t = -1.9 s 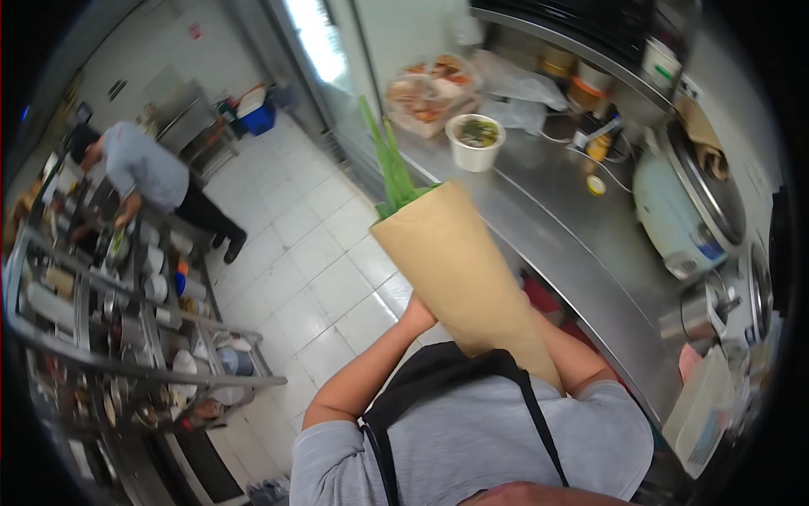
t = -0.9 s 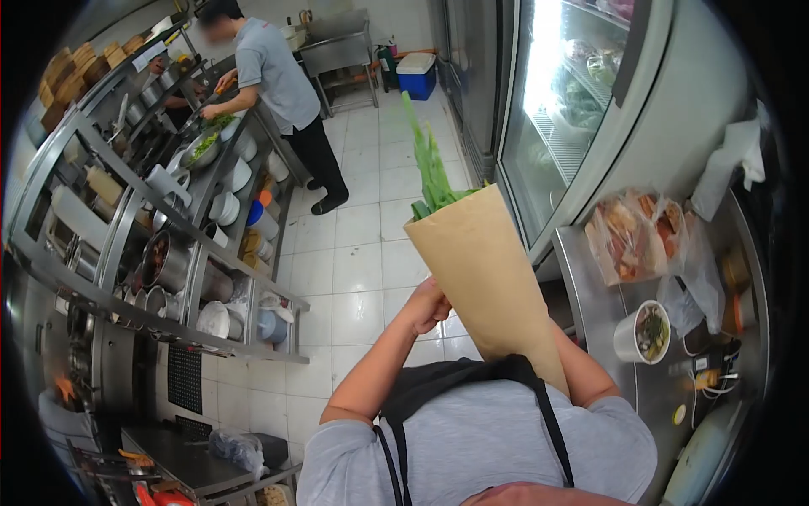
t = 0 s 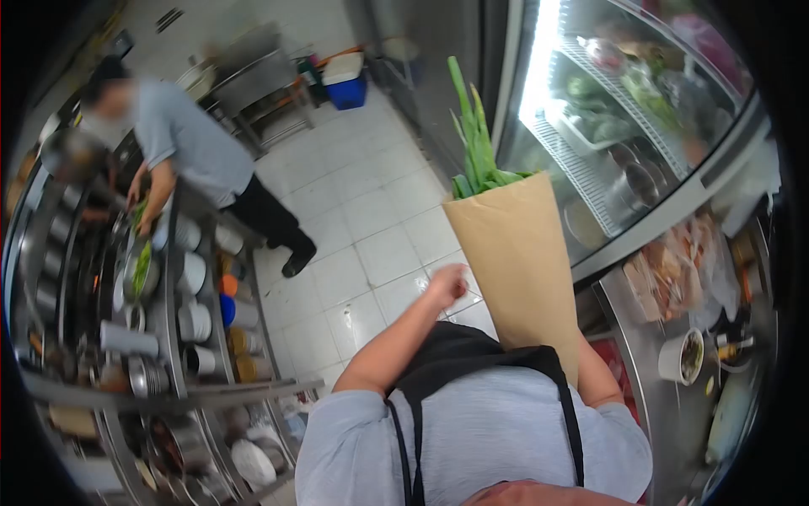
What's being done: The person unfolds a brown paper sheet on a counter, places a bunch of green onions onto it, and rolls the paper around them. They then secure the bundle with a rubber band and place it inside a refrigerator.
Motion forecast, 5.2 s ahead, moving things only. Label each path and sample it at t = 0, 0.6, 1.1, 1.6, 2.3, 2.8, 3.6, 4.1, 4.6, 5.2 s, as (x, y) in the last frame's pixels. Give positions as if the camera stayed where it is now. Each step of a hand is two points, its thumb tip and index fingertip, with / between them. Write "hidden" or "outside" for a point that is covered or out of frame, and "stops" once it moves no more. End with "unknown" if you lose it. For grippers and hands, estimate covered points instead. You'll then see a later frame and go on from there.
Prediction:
green onions wrapped in brown paper: (518, 268) (471, 261) (461, 250) (459, 255) (514, 269) (606, 352) (586, 294) (568, 253) (536, 118) (608, 51)
red rubber band: hidden hidden hidden (442, 196) (523, 302) hidden hidden hidden hidden (548, 16)
glass refrigerator door: (619, 133) (619, 133) (619, 133) (619, 133) (619, 133) (621, 109) (530, 61) outside stops
left hand: (463, 265)/(463, 269) (467, 148)/(486, 145) (471, 174)/(490, 157) (375, 208)/(402, 198) (451, 155)/(487, 151) (743, 173)/(732, 135) (484, 104)/(480, 90) (535, 310)/(554, 291) (544, 128)/(552, 108) (559, 55)/(574, 42)
right hand: (530, 315)/(505, 305) (511, 302)/(496, 289) (509, 281)/(491, 271) (505, 280)/(483, 266) (555, 313)/(525, 288) (606, 421)/(594, 384) unknown

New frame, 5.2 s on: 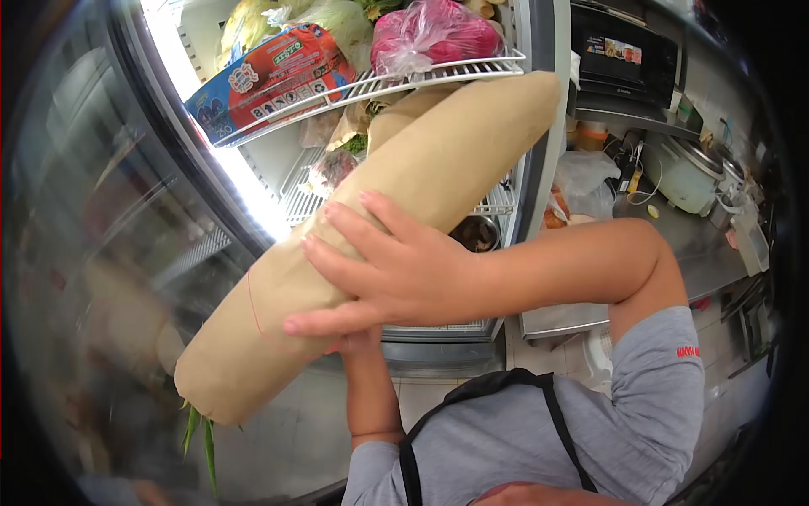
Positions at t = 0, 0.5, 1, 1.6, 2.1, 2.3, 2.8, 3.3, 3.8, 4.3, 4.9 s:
green onions wrapped in brown paper: (348, 247) (343, 248) (159, 255) (271, 311) (245, 345) (218, 316) (292, 288) (287, 227) (284, 265) (283, 266) (287, 190)
red rubber band: (253, 301) (237, 345) (64, 259) (287, 294) (107, 494) (156, 419) (262, 298) (273, 284) (279, 278) (284, 253) hidden
left hand: (310, 318)/(302, 255) (317, 346)/(273, 278) (128, 364)/(114, 199) (282, 362)/(221, 278) (215, 414)/(147, 360) (207, 420)/(141, 373) (264, 273)/(208, 255) (306, 223)/(267, 218) (302, 249)/(270, 248) (306, 239)/(279, 236) (340, 175)/(340, 153)
right hand: (348, 303)/(285, 328) (352, 304)/(278, 349) (298, 241)/(108, 256) (328, 366)/(245, 362) outside (288, 453)/outside (329, 297)/(308, 332) (328, 201)/(290, 203) (368, 90)/(373, 77) (377, 90)/(382, 75) (346, 193)/(313, 147)

